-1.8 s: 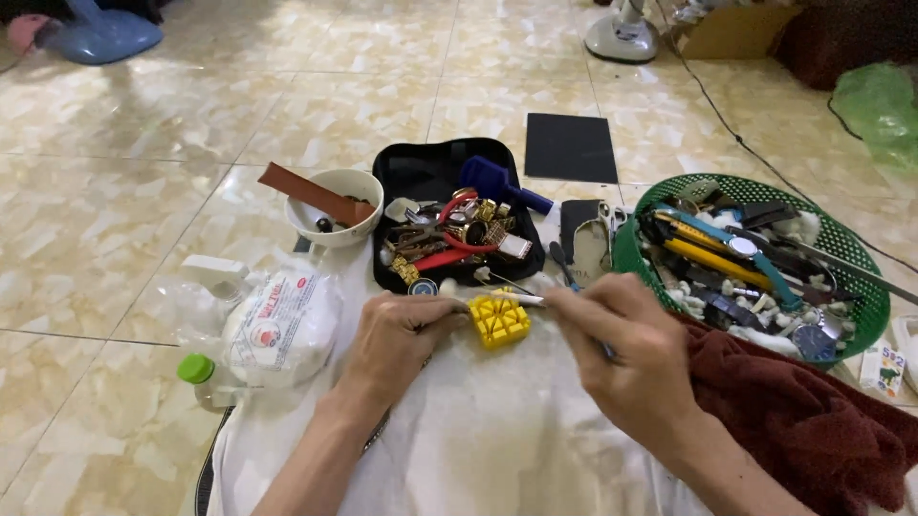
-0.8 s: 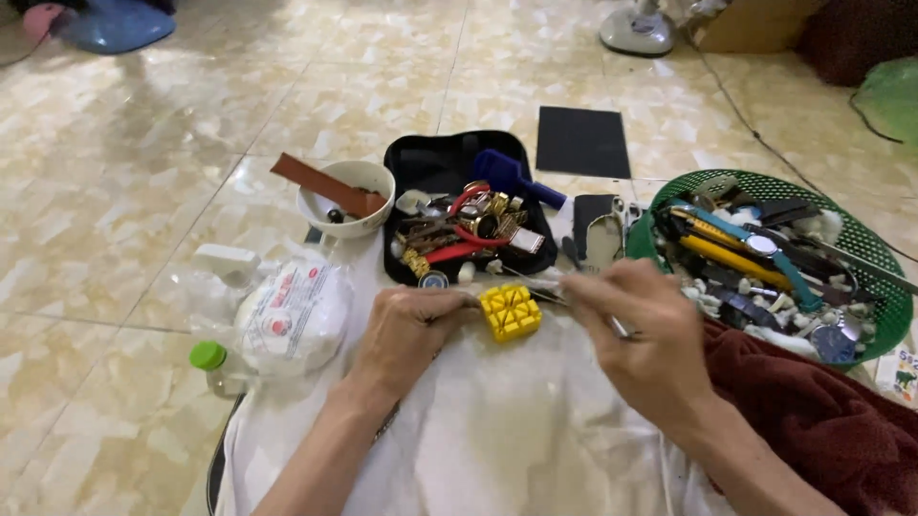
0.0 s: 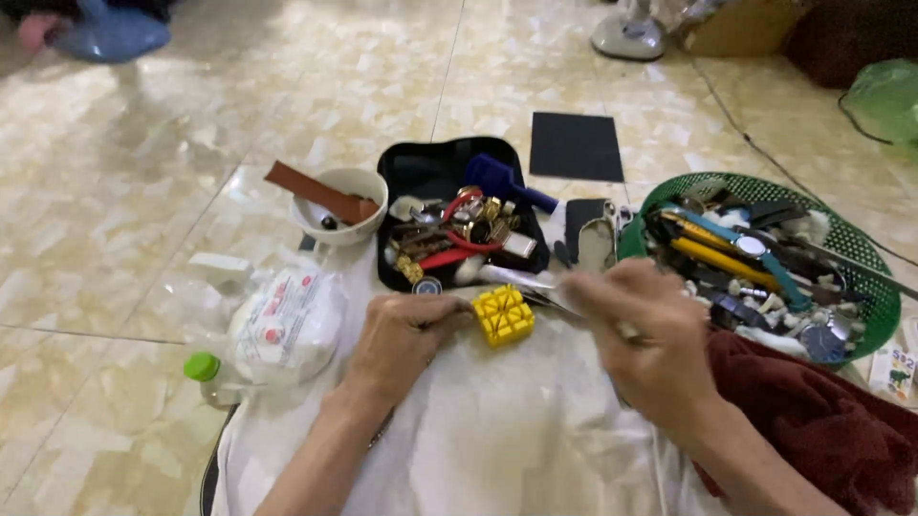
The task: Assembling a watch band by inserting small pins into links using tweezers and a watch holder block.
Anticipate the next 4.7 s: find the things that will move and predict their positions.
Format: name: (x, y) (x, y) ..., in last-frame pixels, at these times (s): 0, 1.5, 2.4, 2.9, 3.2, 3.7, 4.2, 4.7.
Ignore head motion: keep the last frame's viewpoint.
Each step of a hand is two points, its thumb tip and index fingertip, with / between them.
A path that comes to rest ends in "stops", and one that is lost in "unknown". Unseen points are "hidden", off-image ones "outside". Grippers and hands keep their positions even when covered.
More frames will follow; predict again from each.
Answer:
silver watch with metal link band: (384, 423) (387, 421) (385, 420) (390, 418) (393, 416) (399, 408) (395, 411) (416, 384)
right hand: (578, 301)/(560, 285) (573, 308)/(561, 291) (570, 295)/(557, 286) (551, 307)/(540, 295) (545, 314)/(534, 290) (475, 311)/(469, 282) (482, 290)/(477, 282) (496, 284)/(493, 274)

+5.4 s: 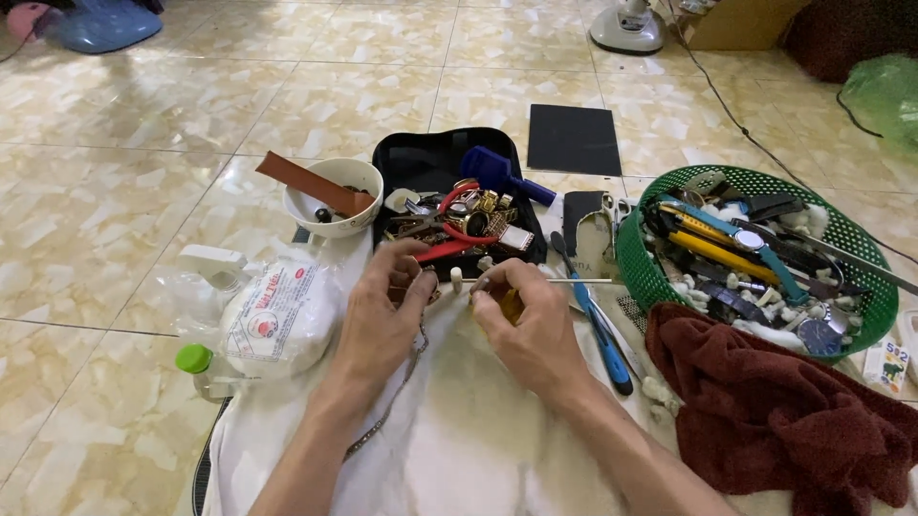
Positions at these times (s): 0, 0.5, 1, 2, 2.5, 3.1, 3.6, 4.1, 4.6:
yellow watch band holder block: (508, 305) (508, 305) (508, 305) (508, 305) (508, 305) (494, 313) (496, 312) (481, 308) (486, 306)
silver watch with metal link band: (412, 358) (411, 340) (410, 331) (432, 307) (444, 294) (425, 298) (427, 299) (424, 289) (434, 303)
left hand: (428, 276)/(429, 251) (401, 236)/(408, 218) (369, 224)/(379, 208) (390, 240)/(393, 229) (473, 288)/(478, 271) (451, 296)/(453, 291) (429, 282)/(436, 285) (417, 265)/(424, 281) (449, 318)/(432, 313)
right hand: (478, 297)/(474, 289) (439, 334)/(448, 325) (429, 331)/(430, 329) (487, 311)/(484, 310) (493, 292)/(492, 290) (495, 312)/(497, 309) (502, 323)/(506, 325) (478, 330)/(477, 326) (477, 322)/(479, 320)

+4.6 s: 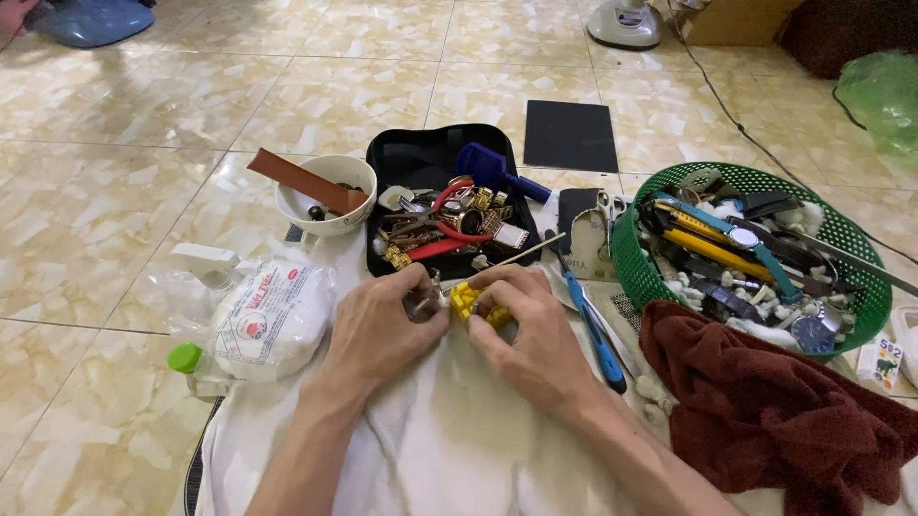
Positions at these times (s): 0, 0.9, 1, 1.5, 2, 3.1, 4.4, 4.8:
silver watch with metal link band: (426, 300) (419, 295) (422, 295) (425, 297) (430, 307) (433, 306) (437, 318) (436, 317)
left hand: (442, 314)/(425, 309) (451, 286)/(453, 280) (459, 295)/(457, 283) (465, 292)/(462, 279) (454, 298)/(468, 286) (457, 318)/(449, 319) (463, 321)/(452, 322) (463, 324)/(453, 323)
right hand: (469, 318)/(471, 316) (500, 315)/(498, 319) (491, 329)/(486, 328) (487, 341)/(480, 334) (490, 328)/(491, 325) (507, 291)/(501, 294) (510, 281)/(505, 285) (508, 282)/(504, 284)

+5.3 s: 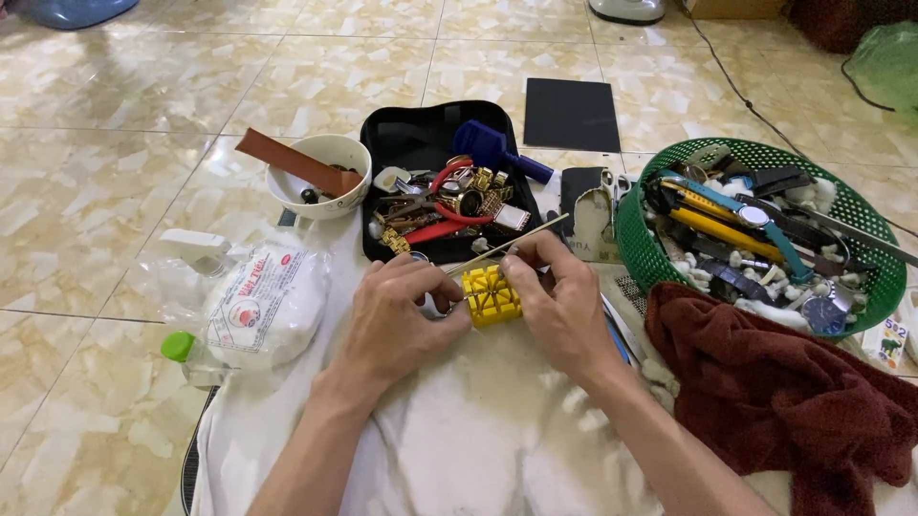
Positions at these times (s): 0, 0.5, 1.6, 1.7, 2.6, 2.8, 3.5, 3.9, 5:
silver watch with metal link band: (436, 301) (436, 300) (436, 302) (435, 302) (379, 300) stops
left hand: (465, 304)/(459, 305) (467, 303)/(464, 302) (469, 305)/(468, 302) (468, 305)/(466, 302) (504, 275)/(503, 256) (503, 264)/(504, 256) (506, 281)/(504, 270) (500, 280)/(503, 273) (507, 283)/(508, 273)
right hand: (510, 264)/(504, 267) (509, 263)/(503, 266) (509, 263)/(503, 262) (509, 263)/(504, 263) (498, 272)/(498, 276) (498, 284)/(501, 279) (528, 246)/(514, 234) (511, 249)/(505, 245) (507, 242)/(505, 247)

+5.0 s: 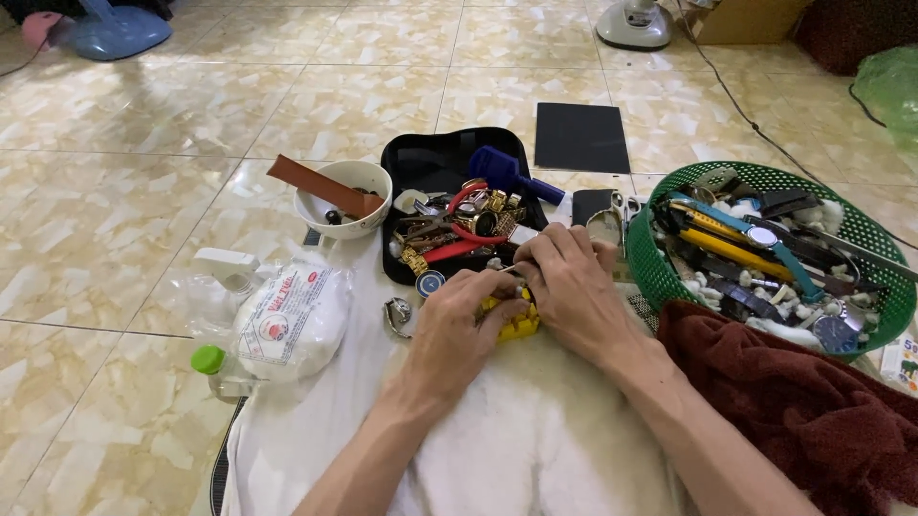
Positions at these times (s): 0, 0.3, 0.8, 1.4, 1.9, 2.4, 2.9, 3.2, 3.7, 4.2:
small watchmaker's hammer: (509, 268) (507, 265) (539, 247) (558, 257) (556, 261) (557, 265) (558, 266) (562, 264) (571, 265) (572, 268)
left hand: (521, 300)/(521, 291) (524, 299)/(523, 291) (522, 302)/(517, 292) (513, 294)/(507, 286) (513, 288)/(506, 280) (517, 294)/(512, 288) (515, 292)/(515, 287) stops
right hand: (520, 260)/(518, 265) (519, 258)/(521, 260) (561, 247)/(557, 251) (590, 253)/(570, 263) (582, 259)/(564, 270) (579, 261)/(563, 269) (583, 272)/(570, 269) (594, 272)/(578, 266) (608, 272)/(594, 267) (604, 274)/(593, 269)

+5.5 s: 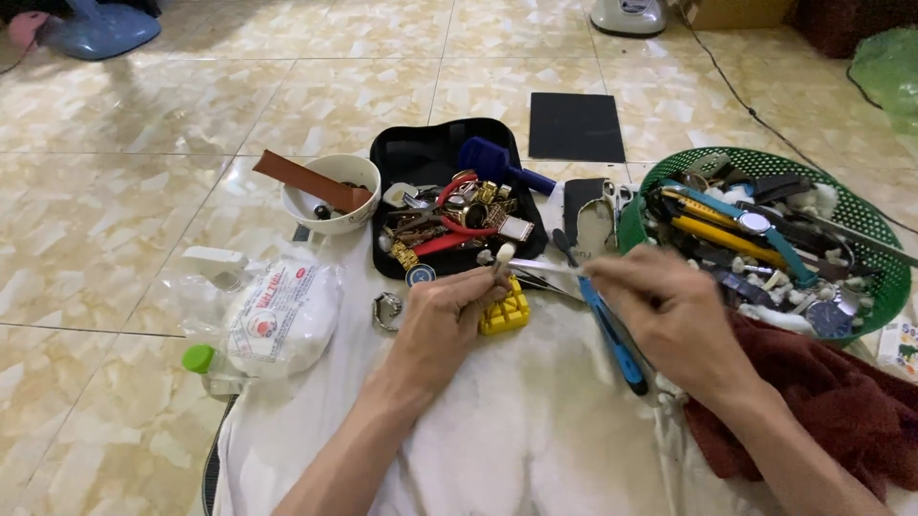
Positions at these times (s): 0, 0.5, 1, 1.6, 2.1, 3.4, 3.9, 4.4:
small watchmaker's hammer: (562, 268) (566, 257) (587, 234) (561, 269) (574, 251) (563, 266) (542, 263) (543, 271)
right hand: (604, 278)/(583, 269) (604, 273)/(581, 259) (620, 259)/(596, 233) (606, 278)/(576, 260) (619, 268)/(595, 253) (601, 289)/(582, 270) (572, 276)/(558, 266) (576, 279)/(561, 277)

